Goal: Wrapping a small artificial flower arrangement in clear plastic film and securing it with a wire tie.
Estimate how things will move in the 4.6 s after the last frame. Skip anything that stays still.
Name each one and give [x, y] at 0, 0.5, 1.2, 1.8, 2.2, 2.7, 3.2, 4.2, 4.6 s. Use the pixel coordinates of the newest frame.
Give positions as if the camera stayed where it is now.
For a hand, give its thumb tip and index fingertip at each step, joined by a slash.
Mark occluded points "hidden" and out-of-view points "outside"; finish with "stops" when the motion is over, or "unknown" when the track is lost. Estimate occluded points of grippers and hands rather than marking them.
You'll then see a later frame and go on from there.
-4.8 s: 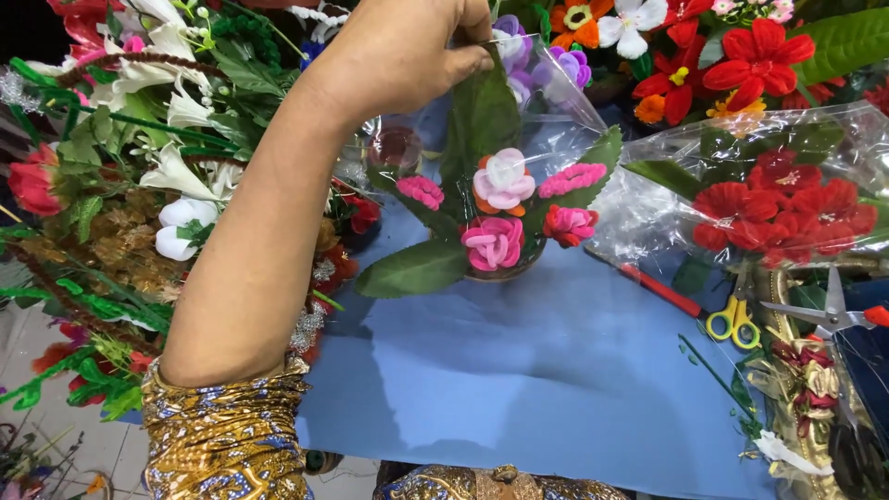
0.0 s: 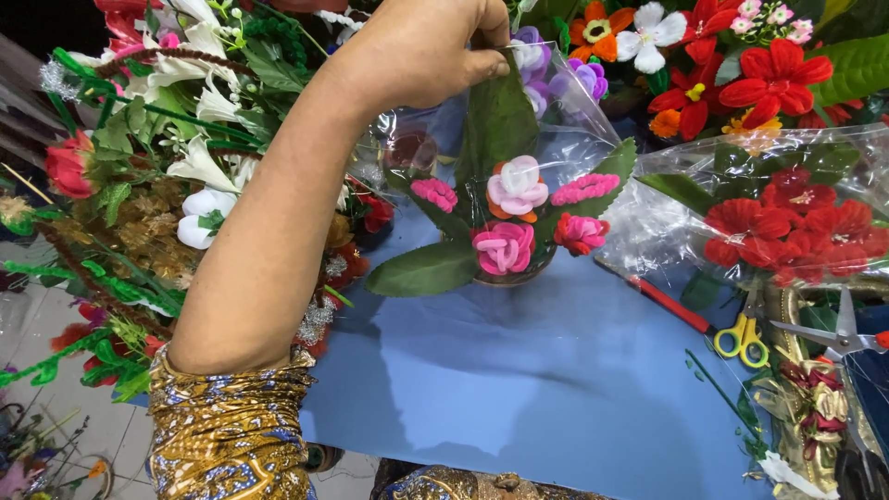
clear plastic film sheet: [497, 150] [499, 150] [506, 152] [503, 154] [505, 154] [504, 155] [507, 159] [509, 167] [503, 179]
left hand: [500, 65]/[492, 59] [501, 65]/[494, 59] [506, 68]/[499, 58] [508, 68]/[498, 59] [510, 71]/[500, 60] [508, 70]/[500, 63] [513, 77]/[505, 65] [516, 107]/[513, 83] [543, 104]/[539, 102]

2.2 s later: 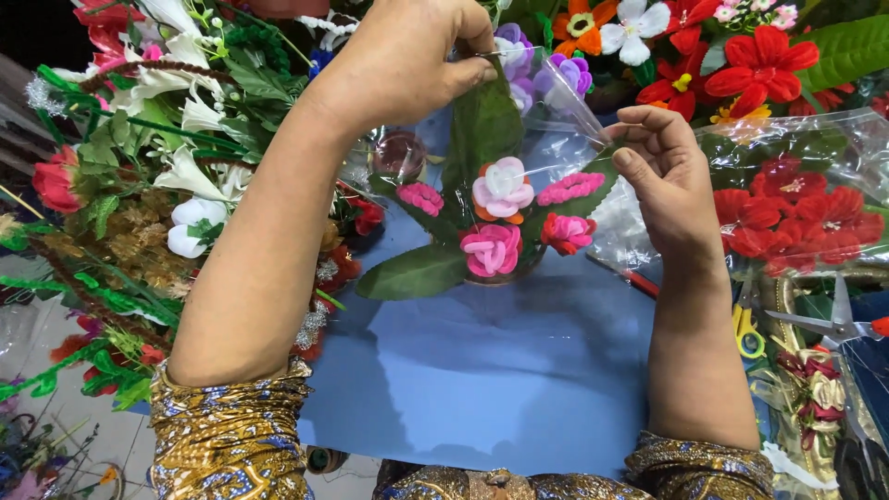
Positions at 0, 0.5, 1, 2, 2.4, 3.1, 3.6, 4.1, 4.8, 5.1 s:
clear plastic film sheet: [489, 153] [489, 153] [490, 158] [489, 166] [486, 178] stops
left hand: [489, 69]/[479, 59] [487, 68]/[479, 62] [491, 75]/[482, 64] [494, 106]/[489, 82] [523, 102]/[517, 100] [509, 98]/[513, 82] [524, 121]/[515, 119] [509, 121]/[494, 123] [512, 104]/[492, 112] [516, 99]/[484, 103]
right hand: [618, 152]/[624, 117] [624, 145]/[625, 122] [631, 115]/[629, 90] [592, 113]/[572, 98] [578, 108]/[550, 100] [553, 124]/[549, 124] [574, 104]/[575, 94] [587, 93]/[576, 78] [599, 134]/[597, 76] [591, 121]/[572, 94]

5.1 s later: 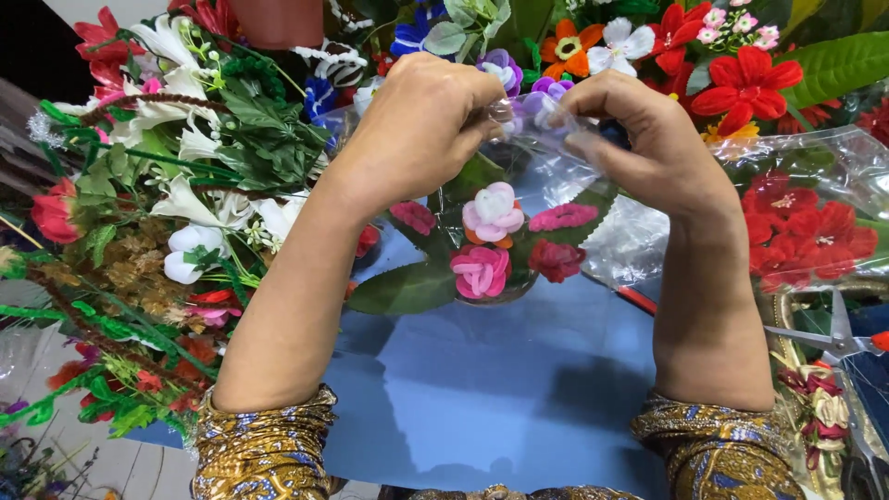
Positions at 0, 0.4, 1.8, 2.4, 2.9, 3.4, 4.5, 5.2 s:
clear plastic film sheet: [479, 197] [475, 195] [453, 165] [455, 157] [471, 109] [475, 131] [455, 62] [495, 70]
left hand: [502, 124]/[470, 129] [488, 108]/[479, 106] [588, 224]/[623, 196] [577, 194]/[587, 212] [574, 186]/[515, 204] [503, 202]/[441, 213] [286, 97]/[382, 10] unknown
right hand: [575, 144]/[556, 118] [579, 170]/[550, 119] [560, 91]/[574, 107] [563, 85]/[582, 100] [615, 18]/[609, 56] [622, 7]/[616, 35] [636, 103]/[630, 97] [644, 141]/[626, 138]

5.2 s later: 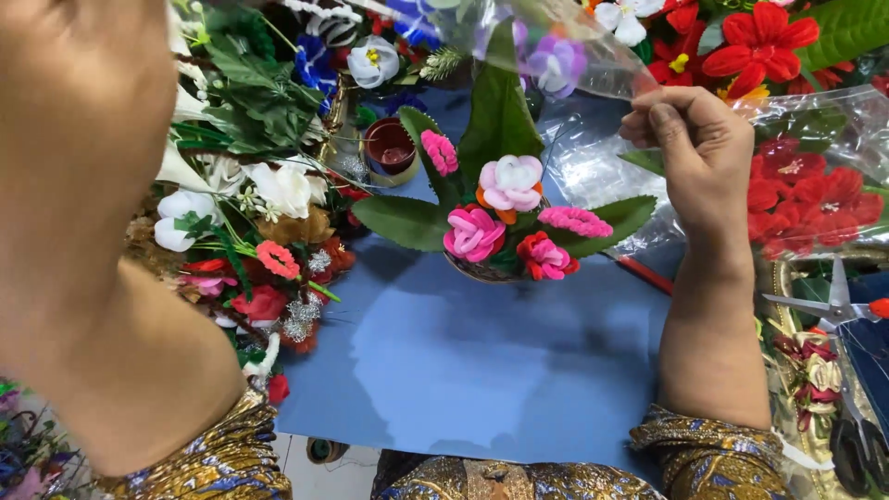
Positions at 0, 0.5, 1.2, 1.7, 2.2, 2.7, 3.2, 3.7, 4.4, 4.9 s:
clear plastic film sheet: [500, 28] [378, 212] [491, 183] [504, 180] [503, 194] [505, 195] [514, 198] [514, 198] [518, 173] [525, 167]
right hand: [657, 106]/[638, 103] [647, 116]/[634, 99] [667, 109]/[643, 104] [672, 107]/[640, 111] [680, 103]/[634, 108] [655, 111]/[630, 108] [674, 118]/[684, 98] [711, 129]/[644, 142] [617, 154]/[656, 53] [651, 135]/[681, 56]

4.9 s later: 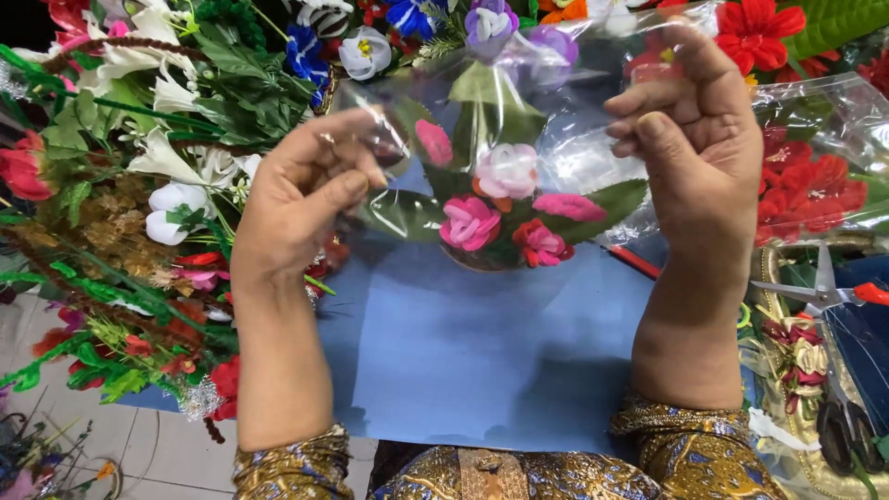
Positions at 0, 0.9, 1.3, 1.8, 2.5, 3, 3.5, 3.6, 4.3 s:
clear plastic film sheet: [521, 146] [528, 165] [512, 170] [489, 167] [476, 165] [470, 167] [450, 179] [448, 180] [418, 185]
left hand: [366, 178]/[370, 119] [353, 124]/[344, 43] [354, 120]/[332, 26] [337, 114]/[321, 38] [321, 113]/[288, 13] [314, 113]/[279, 14] [305, 108]/[255, 3] [301, 106]/[255, 4] [280, 96]/[250, 1]
right hand: [645, 113]/[674, 33] [654, 143]/[638, 74] [522, 132]/[548, 60] [552, 103]/[545, 87] [665, 45]/[664, 45] [662, 52]/[677, 36] [592, 177]/[608, 130] [585, 206]/[588, 148] [529, 169]/[507, 170]

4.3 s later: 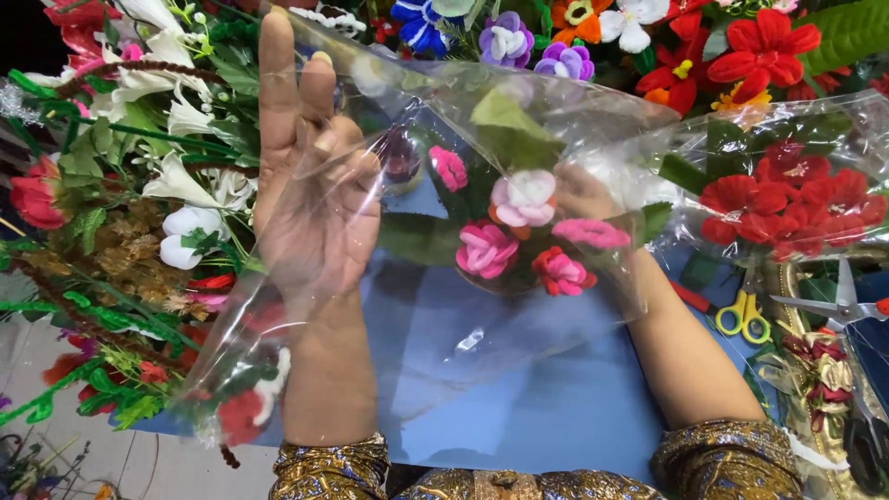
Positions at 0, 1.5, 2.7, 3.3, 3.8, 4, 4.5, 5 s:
clear plastic film sheet: [438, 208] [415, 206] [391, 161] [398, 129] [462, 177] [468, 201] [480, 201] [482, 197]
left hand: [307, 129]/[276, 33] [303, 149]/[259, 46] [265, 126]/[172, 42] [274, 126]/[253, 58] [331, 228]/[317, 180] [340, 272]/[315, 222] [376, 326]/[362, 291] [338, 326]/[323, 305]
right hand: [545, 189]/[521, 188] [520, 196]/[499, 233] [543, 183]/[529, 177] [633, 123]/[622, 113] [678, 129]/[659, 117] [657, 133]/[637, 126] [656, 133]/[636, 128] [639, 126]/[626, 127]

